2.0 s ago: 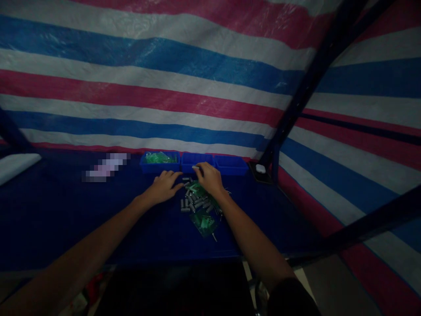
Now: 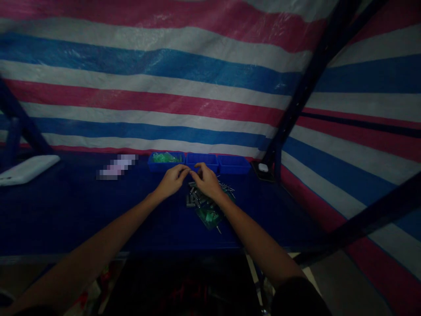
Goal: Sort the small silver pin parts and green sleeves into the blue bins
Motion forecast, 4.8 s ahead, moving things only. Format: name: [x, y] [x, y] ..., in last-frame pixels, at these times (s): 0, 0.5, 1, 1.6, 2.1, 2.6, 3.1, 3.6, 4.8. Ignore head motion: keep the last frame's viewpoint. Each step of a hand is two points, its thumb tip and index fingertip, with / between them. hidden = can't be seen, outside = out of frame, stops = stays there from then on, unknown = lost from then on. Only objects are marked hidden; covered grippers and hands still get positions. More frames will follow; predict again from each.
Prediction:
green circuit board: [202, 186] [202, 186] [202, 186] [202, 186] [202, 186] [202, 186] [202, 186] [202, 186] [184, 171]
small silver pin: [191, 171] [190, 175] [213, 157] hidden hidden hidden hidden hidden hidden
small silver pin: hidden hidden hidden [190, 182] [188, 174] [191, 171] [188, 172] [212, 162] hidden
left hand: [189, 171]/[191, 173] [187, 171]/[188, 179] [192, 186]/[190, 184] [188, 182]/[187, 182] [187, 171]/[188, 179] [190, 174]/[190, 171] [187, 168]/[187, 178] [199, 185]/[193, 186] [183, 163]/[188, 172]
right hand: [192, 173]/[193, 170] [194, 173]/[194, 176] [211, 158]/[213, 159] [215, 160]/[213, 159] [191, 178]/[189, 172] [193, 170]/[194, 176] [192, 171]/[192, 175] [212, 162]/[214, 162] [194, 174]/[188, 174]

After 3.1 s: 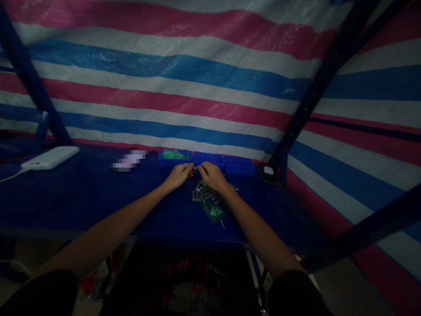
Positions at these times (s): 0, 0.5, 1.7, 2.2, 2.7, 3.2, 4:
green circuit board: [209, 182] [209, 182] [191, 167] [167, 154] [177, 154] stops
small silver pin: [195, 168] [218, 161] hidden hidden hidden hidden hidden
left hand: [194, 164]/[194, 174] [204, 181]/[199, 182] [191, 159]/[195, 169] [170, 153]/[172, 149] [173, 155]/[176, 152] [176, 152]/[176, 150] [170, 152]/[173, 151]
right hand: [199, 168]/[199, 171] [218, 161]/[220, 161] [200, 170]/[195, 169] [200, 170]/[198, 168] [204, 170]/[204, 166] [202, 170]/[202, 167] [197, 169]/[197, 169]

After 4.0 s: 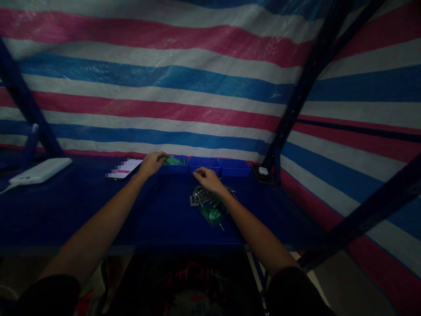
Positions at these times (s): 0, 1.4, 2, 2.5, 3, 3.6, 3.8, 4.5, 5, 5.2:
green circuit board: [213, 215] hidden [215, 217] [213, 209] [206, 193] [197, 173] [198, 173] [197, 174] [196, 171] [199, 175]
left hand: [166, 159]/[168, 157] [218, 236]/[226, 216] [216, 234]/[225, 212] [215, 214]/[220, 208] [208, 192]/[213, 191] [190, 172]/[196, 170] [189, 173]/[195, 170] [192, 169]/[193, 176] [190, 173]/[188, 173] [191, 176]/[189, 176]
right hand: [194, 173]/[193, 174] [215, 164]/[215, 167] [216, 168]/[216, 170] [211, 171]/[211, 172] [210, 172]/[210, 172] [200, 169]/[201, 166] [199, 172]/[201, 167] [204, 177]/[201, 176] [199, 168]/[201, 168] [204, 162]/[203, 171]

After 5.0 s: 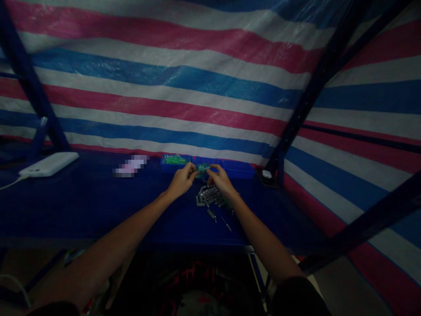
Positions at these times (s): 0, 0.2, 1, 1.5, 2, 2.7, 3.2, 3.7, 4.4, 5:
left hand: [197, 174]/[195, 173] [198, 176]/[196, 176] [196, 166]/[197, 169] [195, 175]/[199, 174] [193, 165]/[197, 173] [197, 176]/[201, 176] [192, 164]/[199, 174] [195, 174]/[197, 171] stops
right hand: [207, 169]/[208, 169] [212, 163]/[210, 172] [207, 176]/[198, 177] [203, 168]/[200, 175] [208, 175]/[199, 171] [208, 166]/[208, 174] [207, 172]/[205, 170] [209, 177]/[205, 175] [206, 171]/[204, 175] [206, 178]/[197, 171]

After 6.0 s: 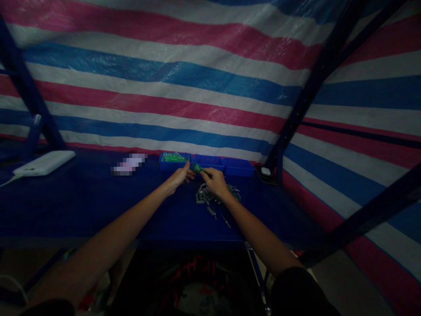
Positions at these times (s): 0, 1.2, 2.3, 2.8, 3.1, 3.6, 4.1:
green circuit board: [196, 169] [194, 173] [186, 196] [201, 177] [200, 168] stops
left hand: [193, 164]/[197, 176] [193, 169]/[193, 167] [188, 164]/[188, 163] [200, 175]/[200, 177] [197, 169]/[198, 167] stops
right hand: [201, 172]/[198, 174] [199, 170]/[195, 173] [180, 206]/[176, 188] [195, 182]/[196, 170] [203, 167]/[202, 173] [207, 172]/[200, 166] [206, 172]/[202, 173]

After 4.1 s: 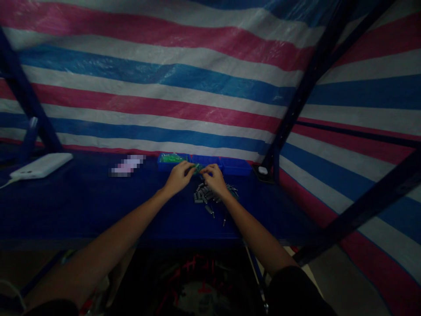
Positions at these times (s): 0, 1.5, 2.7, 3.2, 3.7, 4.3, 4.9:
left hand: [196, 169]/[198, 169] [189, 171]/[198, 171] [194, 175]/[200, 171] [194, 168]/[195, 175] [195, 168]/[195, 170] [190, 169]/[199, 167] [188, 166]/[187, 168]
right hand: [204, 171]/[200, 173] [204, 167]/[206, 174] [208, 163]/[202, 177] [205, 167]/[199, 167] [200, 173]/[196, 167] [203, 164]/[202, 176] [200, 176]/[194, 169]

